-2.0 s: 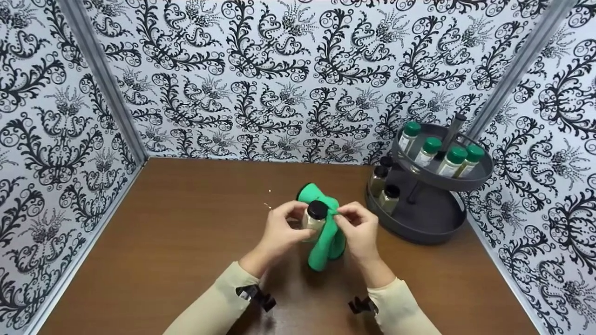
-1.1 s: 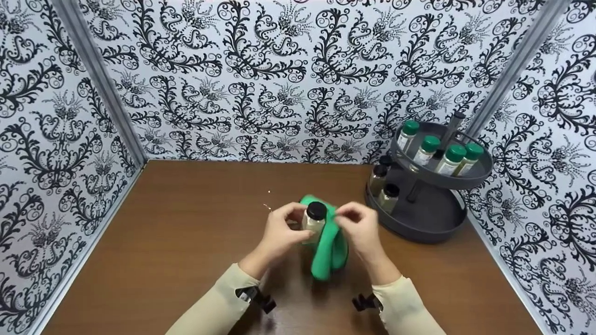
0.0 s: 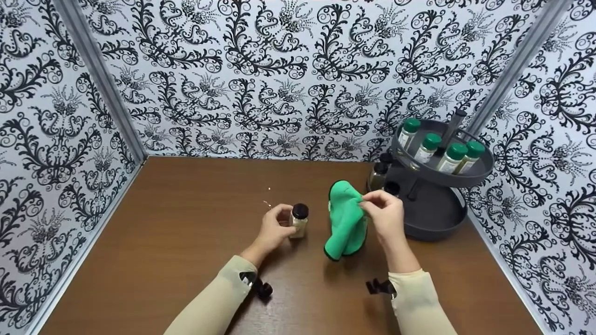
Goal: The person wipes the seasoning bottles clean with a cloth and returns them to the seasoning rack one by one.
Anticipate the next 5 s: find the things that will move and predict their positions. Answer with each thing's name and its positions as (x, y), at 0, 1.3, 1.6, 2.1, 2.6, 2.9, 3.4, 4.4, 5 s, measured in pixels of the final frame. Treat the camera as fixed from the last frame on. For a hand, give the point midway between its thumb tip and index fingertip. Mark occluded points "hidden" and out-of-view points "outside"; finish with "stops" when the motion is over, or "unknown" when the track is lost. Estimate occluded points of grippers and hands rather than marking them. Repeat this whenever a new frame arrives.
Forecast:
black-capped spice bottle with pale seasoning: (299, 221) (298, 224) (297, 224) (308, 217) (322, 215) (321, 212) (324, 215) (326, 216) (322, 211)
green cloth with black trim: (346, 221) (338, 224) (338, 225) (336, 227) (336, 229) (335, 248) (338, 237) (340, 228) (334, 238)
left hand: (297, 223) (302, 227) (301, 227) (312, 220) (328, 217) (328, 214) (331, 217) (333, 218) (329, 213)
right hand: (363, 204) (354, 207) (354, 207) (348, 209) (345, 209) (339, 217) (342, 214) (349, 216) (338, 214)

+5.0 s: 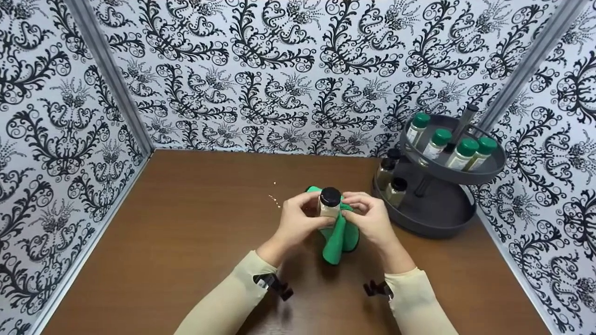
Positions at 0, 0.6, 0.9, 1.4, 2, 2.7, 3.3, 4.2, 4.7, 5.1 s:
black-capped spice bottle with pale seasoning: (328, 207) (328, 206) (329, 207) (323, 202) (324, 203) (325, 204) (327, 205) (327, 207) (318, 198) (317, 197)
green cloth with black trim: (339, 234) (337, 238) (338, 240) (325, 239) (333, 220) (339, 215) (333, 238) (339, 213) (337, 224) (333, 222)
left hand: (335, 209) (334, 209) (335, 210) (329, 204) (329, 205) (330, 207) (332, 208) (330, 210) (321, 202) (319, 202)
right hand: (344, 210) (342, 209) (345, 211) (339, 213) (345, 205) (349, 208) (345, 215) (348, 208) (352, 205) (355, 204)

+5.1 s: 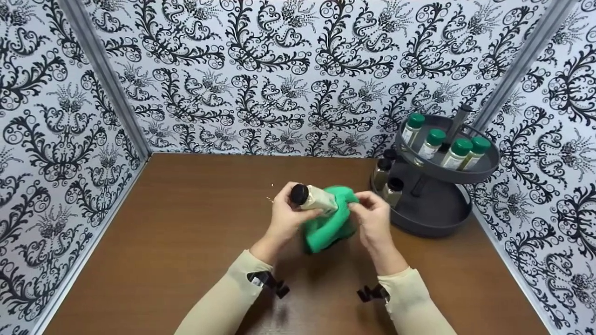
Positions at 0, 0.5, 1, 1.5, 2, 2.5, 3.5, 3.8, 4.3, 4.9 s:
green cloth with black trim: (331, 222) (327, 228) (327, 231) (319, 235) (320, 236) (314, 240) (311, 243) (340, 216) (334, 224) (340, 219)
right hand: (352, 204) (348, 207) (348, 208) (343, 210) (342, 214) (339, 216) (336, 220) (353, 206) stops

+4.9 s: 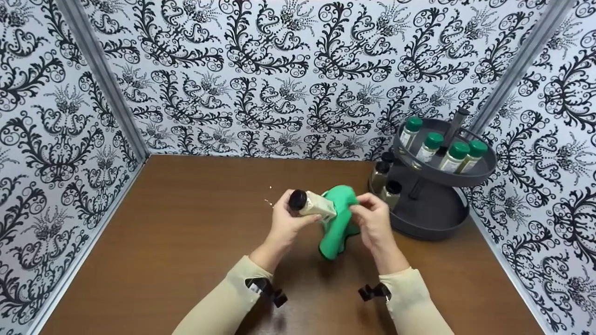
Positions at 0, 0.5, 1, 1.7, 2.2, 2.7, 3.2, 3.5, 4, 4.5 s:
black-capped spice bottle with pale seasoning: (312, 204) (311, 203) (292, 190) (293, 192) (296, 195) (300, 200) (304, 204) (309, 206) (354, 207) (376, 204)
green cloth with black trim: (338, 221) (328, 232) (300, 243) (316, 235) (340, 236) (346, 254) (344, 256) (351, 243) stops
left hand: (315, 209) (314, 208) (297, 195) (297, 198) (300, 201) (304, 204) (308, 208) (314, 211) (360, 212) (380, 208)
right hand: (350, 210) (344, 216) (323, 227) (342, 221) (365, 233) (371, 252) (366, 248) (384, 226) (410, 221) (414, 227)

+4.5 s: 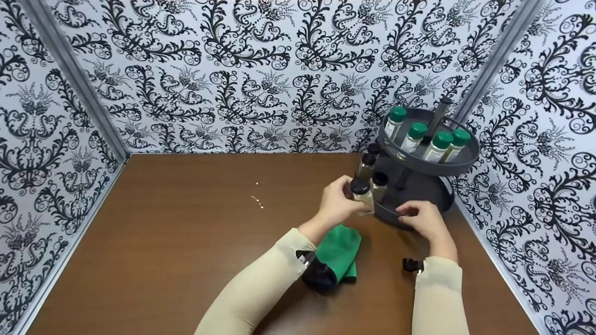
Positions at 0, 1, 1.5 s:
black-capped spice bottle with pale seasoning: (362, 196) (386, 189) (388, 191)
left hand: (366, 201) (390, 192) (393, 194)

